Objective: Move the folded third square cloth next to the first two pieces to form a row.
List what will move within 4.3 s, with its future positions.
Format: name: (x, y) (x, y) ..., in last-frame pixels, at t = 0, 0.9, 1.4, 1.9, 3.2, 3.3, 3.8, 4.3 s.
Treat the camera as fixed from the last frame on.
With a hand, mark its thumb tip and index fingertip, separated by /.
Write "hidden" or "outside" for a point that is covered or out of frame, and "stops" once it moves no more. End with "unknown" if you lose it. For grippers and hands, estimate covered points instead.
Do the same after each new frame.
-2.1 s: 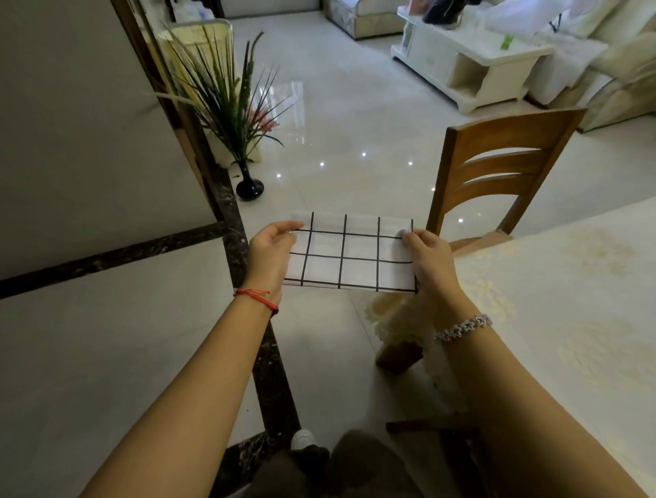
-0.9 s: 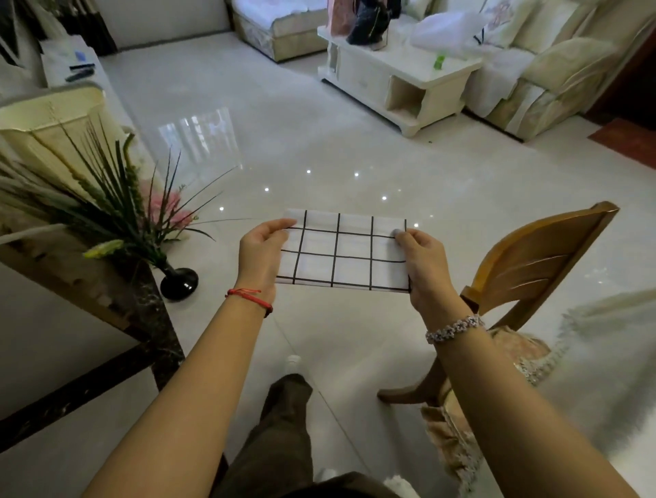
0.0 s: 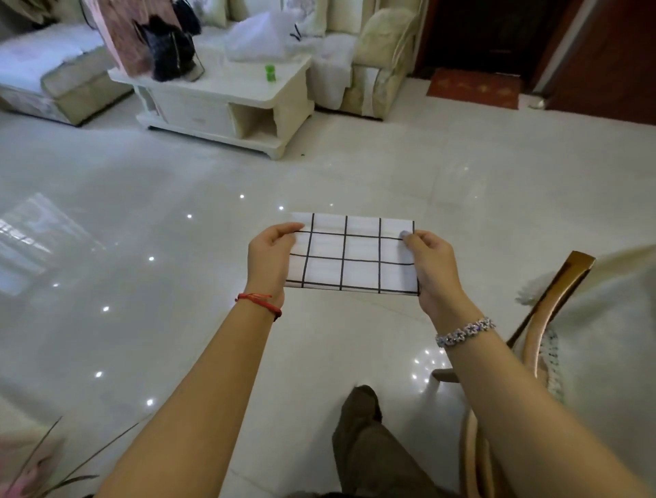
folded white grid-pattern cloth: (353, 254) (470, 128) (538, 100) outside outside outside outside outside
left hand: (291, 240)/(302, 225) (432, 109)/(445, 99) (513, 76)/(523, 71) (641, 79)/(653, 74) outside outside outside outside
right hand: (400, 233)/(397, 240) (512, 118)/(509, 120) (581, 97)/(576, 97) outside outside outside outside outside

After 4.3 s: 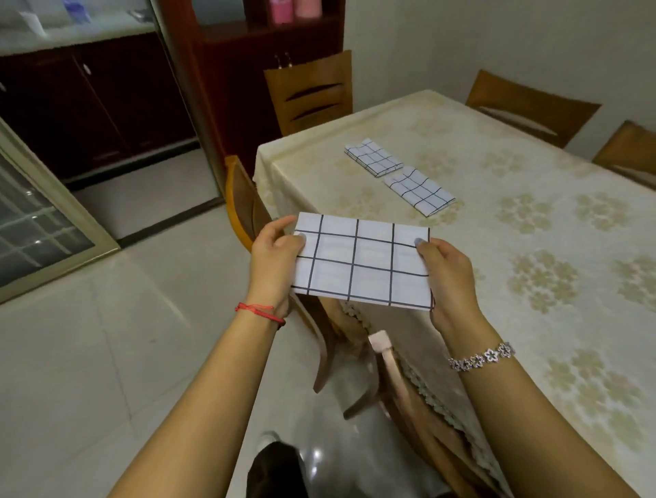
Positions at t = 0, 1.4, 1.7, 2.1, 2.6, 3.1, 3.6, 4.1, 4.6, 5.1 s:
folded white grid-pattern cloth: (363, 261) (448, 218) (461, 227) (473, 235) (475, 232) (474, 228) stops
left hand: (300, 236)/(299, 217) (411, 189)/(423, 186) (430, 197)/(441, 196) (445, 205)/(454, 207) (450, 200)/(457, 204) (449, 197)/(454, 201) (438, 197)/(442, 195) (389, 182)/(391, 178) (395, 193)/(399, 187) (393, 187)/(397, 188)
right hand: (416, 240)/(409, 244) (499, 228)/(490, 224) (505, 244)/(500, 235) (511, 251)/(519, 246) (508, 248)/(507, 238) (505, 244)/(505, 233) (511, 247)/(525, 243) (468, 220)/(478, 212) (420, 209)/(434, 200) (421, 205)/(436, 197)

